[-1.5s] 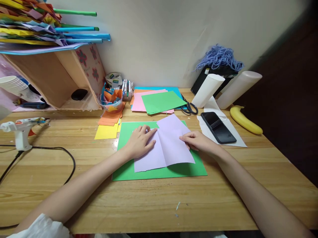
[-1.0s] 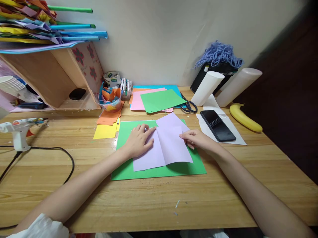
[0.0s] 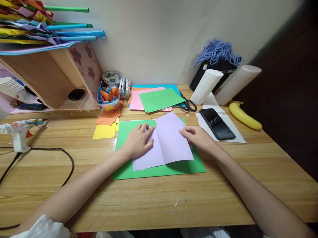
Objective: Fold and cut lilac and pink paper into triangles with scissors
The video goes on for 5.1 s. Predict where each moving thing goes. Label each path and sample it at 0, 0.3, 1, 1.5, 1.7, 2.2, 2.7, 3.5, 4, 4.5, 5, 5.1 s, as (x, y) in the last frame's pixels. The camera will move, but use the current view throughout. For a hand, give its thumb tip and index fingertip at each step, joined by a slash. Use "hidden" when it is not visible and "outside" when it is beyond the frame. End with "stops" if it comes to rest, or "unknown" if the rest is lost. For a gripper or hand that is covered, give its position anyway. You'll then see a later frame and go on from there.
lilac paper half-sheet: (173, 142) (172, 140) (170, 137) (170, 137) (170, 139) (168, 132) (170, 133) (173, 136) (173, 124) (156, 142) (154, 147) (155, 147)
lilac paper half-sheet: (149, 149) (147, 146) (143, 140) (142, 138) (142, 138) (141, 137) (141, 136) (142, 136) (142, 137) (143, 147) (142, 156) (142, 156)
left hand: (165, 142)/(167, 130) (160, 136)/(162, 131) (164, 143)/(166, 129) unknown
right hand: (192, 135)/(202, 142) (187, 135)/(198, 141) (192, 132)/(195, 142) (188, 135)/(198, 144) (190, 136)/(199, 143) (187, 135)/(196, 140) (189, 136)/(200, 142) (192, 147)/(201, 152) (191, 137)/(195, 141) (177, 147)/(174, 141) (173, 149)/(170, 143) (179, 142)/(176, 138)

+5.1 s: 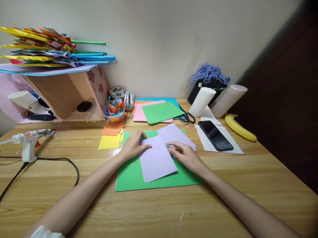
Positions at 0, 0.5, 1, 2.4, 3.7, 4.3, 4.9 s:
lilac paper half-sheet: (158, 157) (158, 157) (160, 157) (157, 151) stops
left hand: (163, 149)/(158, 142) (164, 150)/(161, 142) (165, 147)/(161, 139) (161, 150)/(168, 144) (171, 161)/(170, 148) stops
right hand: (182, 152)/(178, 148) (181, 152)/(179, 149) (181, 152)/(179, 149) (183, 163)/(174, 160) (183, 163)/(173, 162) unknown

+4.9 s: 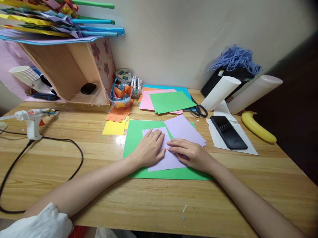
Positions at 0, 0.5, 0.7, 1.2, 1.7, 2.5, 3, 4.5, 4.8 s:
left hand: (178, 152)/(178, 138) (178, 152)/(177, 139) (178, 152)/(177, 138) (178, 152)/(176, 139) (175, 148)/(176, 134) (172, 143)/(174, 136) (175, 146)/(177, 140) (177, 150)/(177, 139) (177, 150)/(177, 139)
right hand: (189, 156)/(179, 154) (189, 157)/(179, 153) (189, 156)/(179, 154) (189, 156)/(179, 154) (189, 156)/(180, 154) (190, 155)/(178, 149) (187, 156)/(176, 146) (185, 156)/(179, 148) (188, 157)/(186, 154)

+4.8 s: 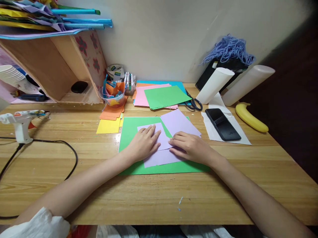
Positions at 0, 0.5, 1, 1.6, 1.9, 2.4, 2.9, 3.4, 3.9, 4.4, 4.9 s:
lilac paper half-sheet: (160, 138) (162, 138) (162, 138) (160, 138) (159, 138) (159, 138) (160, 138) (166, 137) (161, 134) (185, 129) (184, 124)
lilac paper half-sheet: (160, 156) (160, 156) (160, 156) (160, 156) (160, 156) (160, 156) (160, 156) (160, 156) (160, 151) (158, 137) (170, 136)
left hand: (172, 146)/(172, 135) (172, 147)/(172, 135) (171, 146)/(171, 134) (172, 147)/(165, 130) (172, 147)/(165, 130) (173, 148)/(172, 136) (169, 142)/(166, 131) (169, 140)/(166, 131) (168, 137)/(157, 128) (161, 127)/(158, 131) (166, 133)/(162, 123)
right hand: (183, 152)/(182, 149) (190, 150)/(195, 155) (193, 151)/(200, 156) (191, 151)/(196, 154) (184, 150)/(180, 143) (179, 143)/(173, 136) (188, 145)/(187, 147) (195, 147)/(200, 151) (183, 149)/(188, 147) (202, 128)/(204, 125) (187, 138)/(187, 139)

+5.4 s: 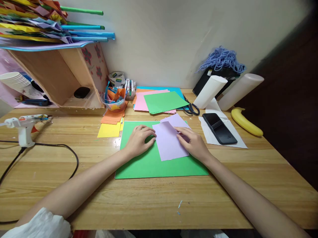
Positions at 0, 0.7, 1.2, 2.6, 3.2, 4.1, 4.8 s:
left hand: (166, 142)/(169, 140) (167, 143)/(175, 133) (167, 144)/(174, 135) (168, 144)/(173, 136) (169, 147)/(173, 136) (168, 147)/(171, 136) (169, 148)/(171, 133)
right hand: (191, 139)/(184, 131) (186, 148)/(177, 146) (186, 149)/(177, 148) (185, 151)/(177, 148) (185, 151)/(177, 148) (185, 151)/(178, 149) (181, 151)/(178, 148)

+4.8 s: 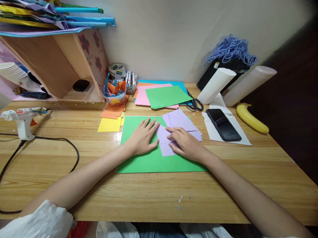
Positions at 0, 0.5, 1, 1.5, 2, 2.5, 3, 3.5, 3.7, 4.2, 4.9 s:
left hand: (171, 144)/(173, 128) (171, 143)/(172, 127) (172, 143)/(172, 127) (176, 149)/(176, 130) unknown
right hand: (183, 147)/(180, 144) (182, 146)/(179, 143) (182, 146)/(179, 142) (182, 146)/(179, 142) (180, 146)/(179, 142) (187, 142)/(189, 143) (194, 142)/(204, 150) (198, 138)/(208, 147) (197, 136)/(201, 142) (187, 139)/(181, 134) (195, 141)/(197, 145)

